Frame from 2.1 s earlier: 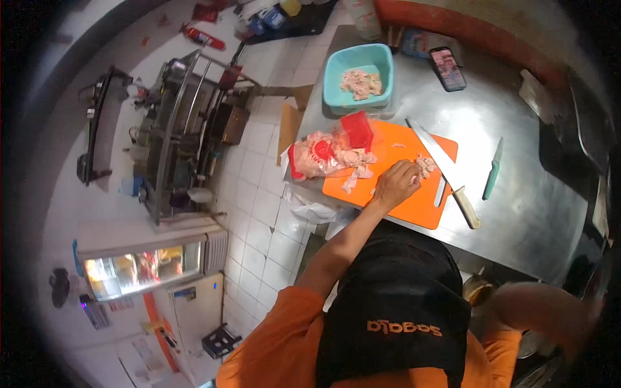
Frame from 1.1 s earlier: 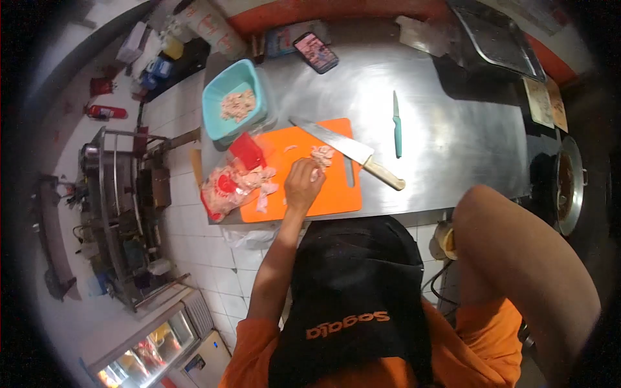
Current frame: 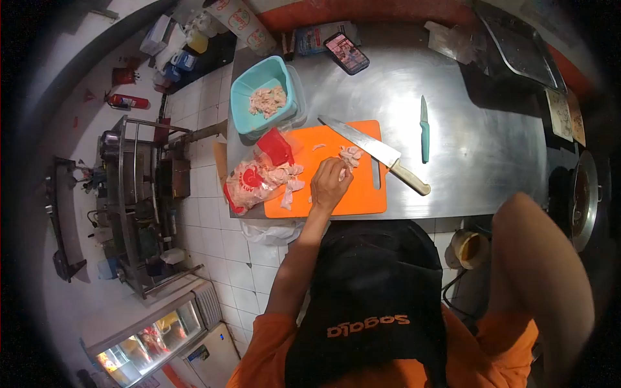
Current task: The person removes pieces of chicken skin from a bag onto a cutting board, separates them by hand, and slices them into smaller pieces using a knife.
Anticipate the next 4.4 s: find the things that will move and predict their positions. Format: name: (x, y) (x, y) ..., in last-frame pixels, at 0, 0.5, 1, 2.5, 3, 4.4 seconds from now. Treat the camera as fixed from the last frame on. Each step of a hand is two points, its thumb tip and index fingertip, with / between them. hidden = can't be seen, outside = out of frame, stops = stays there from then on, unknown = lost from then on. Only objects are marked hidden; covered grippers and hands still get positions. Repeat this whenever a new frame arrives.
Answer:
large knife with cream handle: (379, 152) (379, 152) (379, 152) (428, 184) (418, 198) (357, 198)
left hand: (346, 168)/(344, 163) (345, 168)/(342, 158) (345, 168)/(342, 158) (343, 177)/(337, 165) (342, 176)/(335, 166) (340, 181)/(335, 170)

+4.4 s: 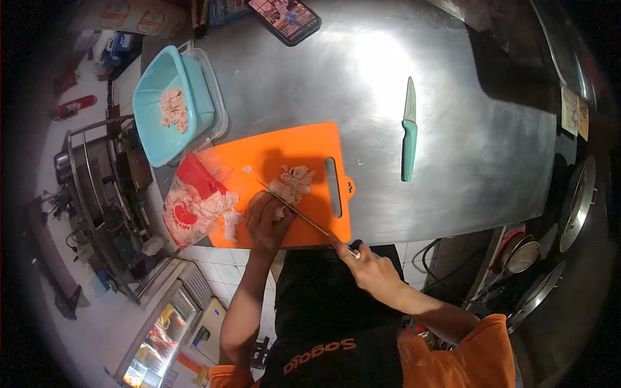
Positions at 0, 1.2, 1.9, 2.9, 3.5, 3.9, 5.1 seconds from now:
large knife with cream handle: (312, 223) (287, 216) (271, 203) (272, 214) (263, 210) (296, 206) (287, 208)
chopped chicken skin pieces: (292, 184) (284, 193) (284, 192) (281, 194) (280, 195) (278, 193) (285, 188)
left hand: (288, 204)/(279, 195) (279, 216)/(270, 207) (275, 219)/(267, 210) (273, 223)/(264, 216) (270, 220)/(261, 214) (269, 213)/(261, 209) (273, 208)/(264, 205)
right hand: (354, 260)/(332, 232) (334, 254)/(307, 227) (315, 235)/(288, 208) (317, 252)/(292, 226) (317, 245)/(288, 222) (344, 245)/(320, 221) (340, 244)/(315, 220)

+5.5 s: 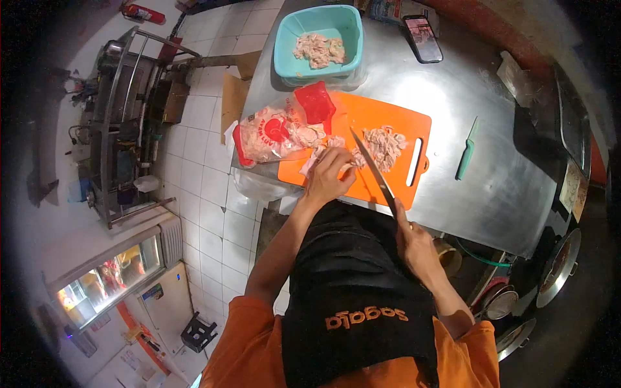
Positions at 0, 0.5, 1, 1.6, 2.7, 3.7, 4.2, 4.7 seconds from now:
large knife with cream handle: (380, 180) (363, 163) (367, 172) (400, 183) (437, 154) (459, 151) (449, 154) (452, 157)
chopped chicken skin pieces: (382, 147) (382, 147) (382, 147) (382, 147) (394, 152) (311, 30) (320, 47) (320, 47)
left hand: (352, 165)/(352, 156) (355, 166)/(356, 157) (352, 164)/(353, 157) (353, 155)/(351, 144) (397, 151)/(392, 138) (302, 8)/(307, 13) (363, 86)/(369, 72) (384, 154)/(385, 148)
right hand: (401, 231)/(400, 197) (377, 209)/(377, 176) (387, 222)/(385, 190) (420, 235)/(421, 204) (445, 194)/(453, 162) (459, 191)/(473, 163) (452, 193)/(464, 164) (452, 197)/(465, 168)

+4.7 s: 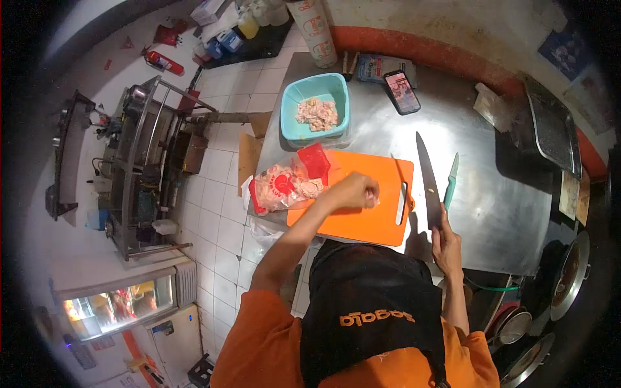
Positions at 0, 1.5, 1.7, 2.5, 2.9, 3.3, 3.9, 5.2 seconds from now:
large knife with cream handle: (432, 194) (395, 195) (391, 190) stops
clear and red plastic bag: (288, 181) (288, 181) (288, 181) (281, 185) (288, 187) (317, 189) (265, 197) (278, 202)
heap of uncut chicken skin: (281, 187) (281, 187) (281, 187) (272, 193) (281, 191) (321, 199) (307, 206) (315, 197)
left hand: (371, 199)/(372, 194) (327, 208)/(334, 196) (342, 205)/(344, 192) (271, 202)/(262, 169) (300, 205)/(293, 162) (300, 188)/(310, 150) (251, 214)/(240, 192) (270, 242)/(273, 234)
right hand: (435, 229)/(443, 201) (415, 223)/(413, 202) (409, 214)/(409, 191) (313, 189)/(307, 173) (337, 183)/(329, 167) (347, 210)/(339, 170) (316, 217)/(311, 198) (319, 215)/(311, 207)

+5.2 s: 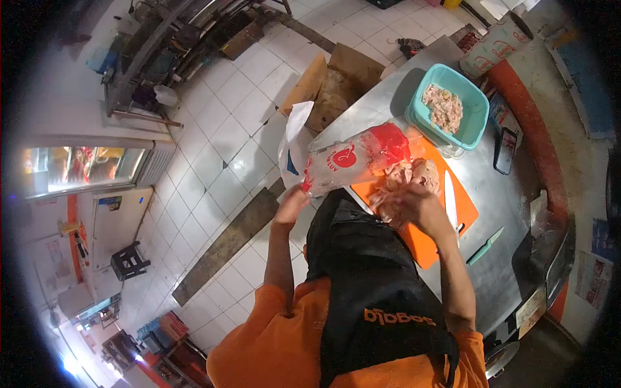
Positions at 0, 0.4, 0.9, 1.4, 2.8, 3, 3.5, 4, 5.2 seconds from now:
clear and red plastic bag: (351, 158) (353, 159) (353, 158) (368, 149) hidden hidden hidden hidden hidden
heap of uncut chicken skin: (406, 187) (410, 184) (406, 186) (411, 187) (411, 186) (405, 177) (409, 165) (429, 171) (449, 188)
left hand: (306, 189)/(310, 180) (352, 220)/(352, 208) (311, 203)/(299, 182) (343, 175)/(345, 135) (387, 209)/(408, 153) (393, 201)/(401, 144) (404, 174)/(412, 145) (425, 167)/(426, 156) (454, 154)/(455, 152)
right hand: (400, 207)/(396, 194) (389, 219)/(380, 203) (407, 188)/(410, 172) (381, 151)/(376, 145) (407, 220)/(440, 181) (401, 200)/(428, 170) (430, 166)/(434, 146) (466, 203)/(470, 192) (490, 172)/(487, 168)

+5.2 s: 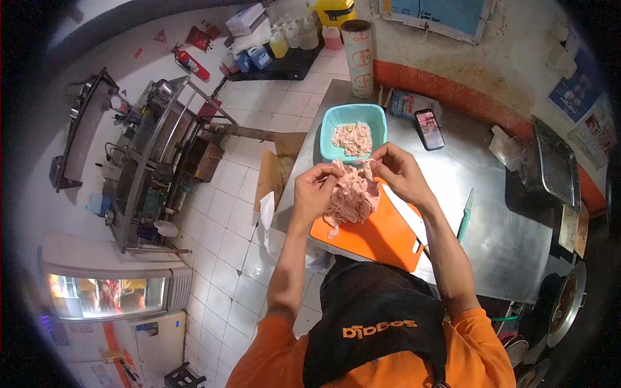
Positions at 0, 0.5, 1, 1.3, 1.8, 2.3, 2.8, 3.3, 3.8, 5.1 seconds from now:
strip of chicken skin: (355, 166) (349, 175) (338, 175) (351, 170) (399, 181) (379, 190) (376, 194) (385, 201) (388, 198) (405, 217)
left hand: (338, 172)/(338, 171) (345, 169)/(345, 164) (326, 165)/(325, 161) (322, 174)/(315, 156) (349, 192)/(355, 183) (352, 182)/(353, 169) (368, 195)/(368, 183) (376, 194)/(376, 183) (371, 201)/(377, 199) (364, 213)/(371, 206)
right hand: (370, 163)/(370, 162) (358, 182)/(357, 172) (354, 183)/(353, 182) (386, 161)/(378, 161) (398, 179)/(395, 177) (381, 189)/(382, 188) (381, 190)/(378, 181) (385, 199)/(382, 193) (405, 184)/(398, 182) (414, 206)/(410, 207)

